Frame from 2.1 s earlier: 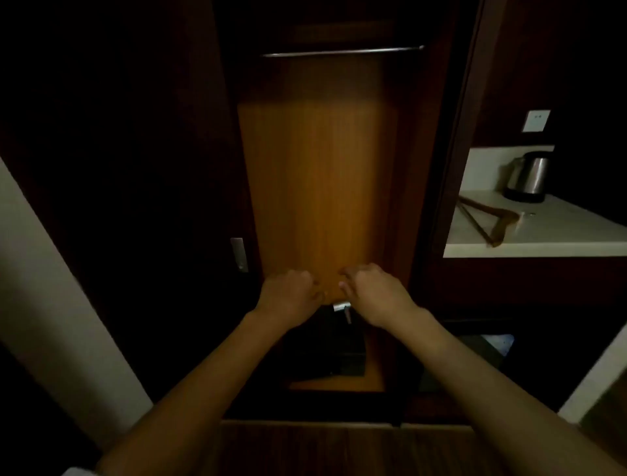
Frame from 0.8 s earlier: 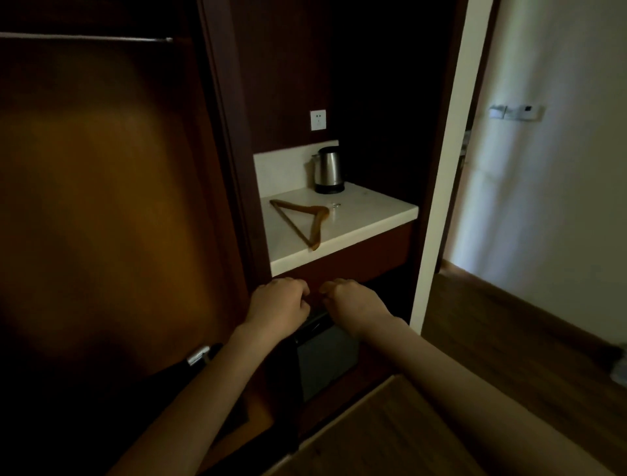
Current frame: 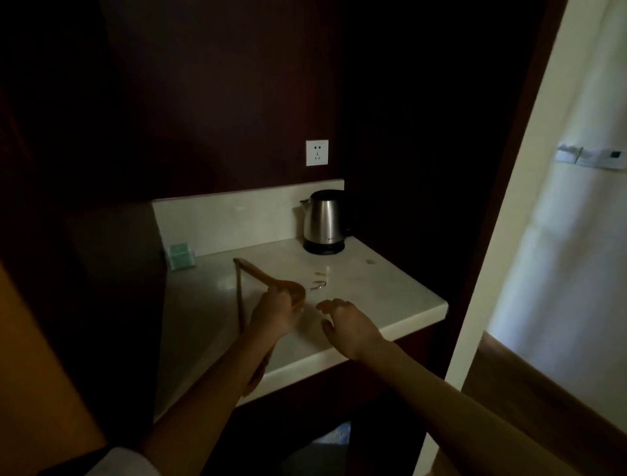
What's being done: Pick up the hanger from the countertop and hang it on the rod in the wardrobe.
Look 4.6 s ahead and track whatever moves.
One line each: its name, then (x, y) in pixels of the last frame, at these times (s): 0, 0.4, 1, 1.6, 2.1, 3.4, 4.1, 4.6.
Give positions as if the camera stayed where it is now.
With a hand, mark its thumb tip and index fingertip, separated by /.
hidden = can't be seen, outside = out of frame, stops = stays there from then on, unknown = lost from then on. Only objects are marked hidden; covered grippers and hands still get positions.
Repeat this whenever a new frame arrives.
wooden hanger: (278, 289) (287, 284) (324, 229) hidden hidden outside outside outside
left hand: (303, 307)/(291, 298) (301, 299)/(279, 292) (341, 259)/(342, 258) unknown
right hand: (325, 321)/(319, 305) (333, 292)/(325, 281) (317, 256)/(312, 247) unknown

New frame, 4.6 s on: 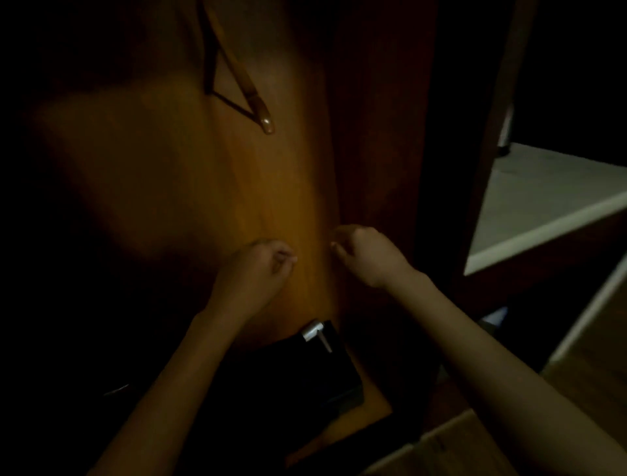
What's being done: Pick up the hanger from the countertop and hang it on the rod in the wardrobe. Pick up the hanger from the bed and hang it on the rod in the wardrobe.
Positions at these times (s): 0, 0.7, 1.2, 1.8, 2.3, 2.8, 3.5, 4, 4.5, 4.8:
left hand: (294, 256)/(293, 254) outside unknown
right hand: (331, 240)/(328, 233) outside unknown

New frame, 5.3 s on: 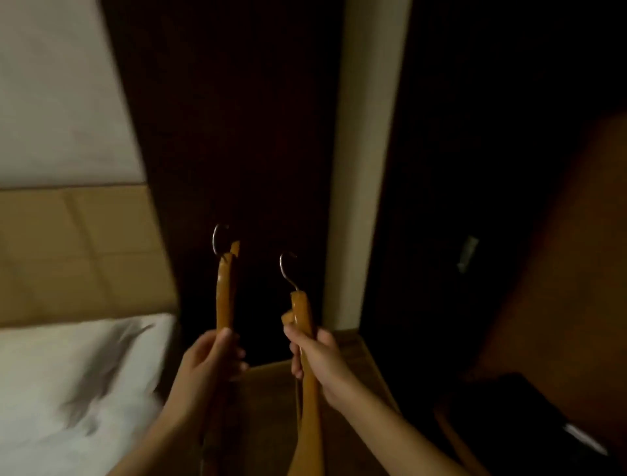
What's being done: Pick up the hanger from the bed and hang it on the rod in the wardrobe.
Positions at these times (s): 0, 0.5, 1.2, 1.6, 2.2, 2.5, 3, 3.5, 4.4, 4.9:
wooden hanger: (224, 304) (434, 247) (602, 169) outside outside outside outside outside outside hidden
wide-shouldered wooden hanger: (306, 348) (483, 297) outside outside outside outside outside outside outside hidden
left hand: (229, 333)/(243, 342) (431, 259)/(435, 274) (618, 164)/(626, 184) outside outside outside outside outside outside outside
right hand: (286, 332)/(287, 340) (489, 271)/(469, 278) outside outside outside outside outside outside outside outside

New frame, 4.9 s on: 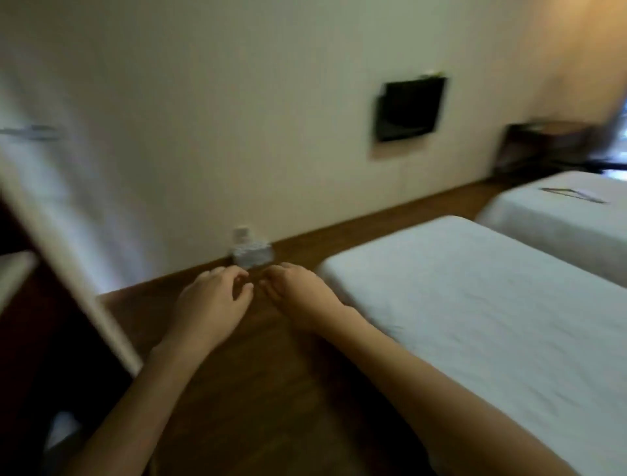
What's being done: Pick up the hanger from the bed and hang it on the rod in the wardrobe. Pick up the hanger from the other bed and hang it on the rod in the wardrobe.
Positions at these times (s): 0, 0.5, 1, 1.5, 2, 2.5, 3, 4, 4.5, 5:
left hand: (253, 278)/(249, 266) outside outside outside outside (564, 337)/(588, 346) (403, 193)/(408, 191) (291, 179)/(292, 177) (323, 159)/(325, 158) (355, 114)/(358, 112)
right hand: (263, 280)/(267, 279) outside outside outside unknown

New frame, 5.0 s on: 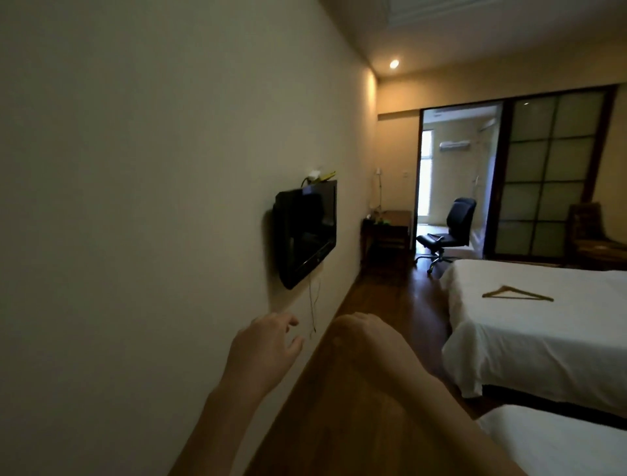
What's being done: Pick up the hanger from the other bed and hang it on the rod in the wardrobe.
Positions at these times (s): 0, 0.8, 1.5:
left hand: (306, 328)/(302, 311) (412, 291)/(415, 287) (429, 254)/(430, 254)
right hand: (334, 338)/(327, 320) (431, 290)/(439, 286) (448, 257)/(452, 257)

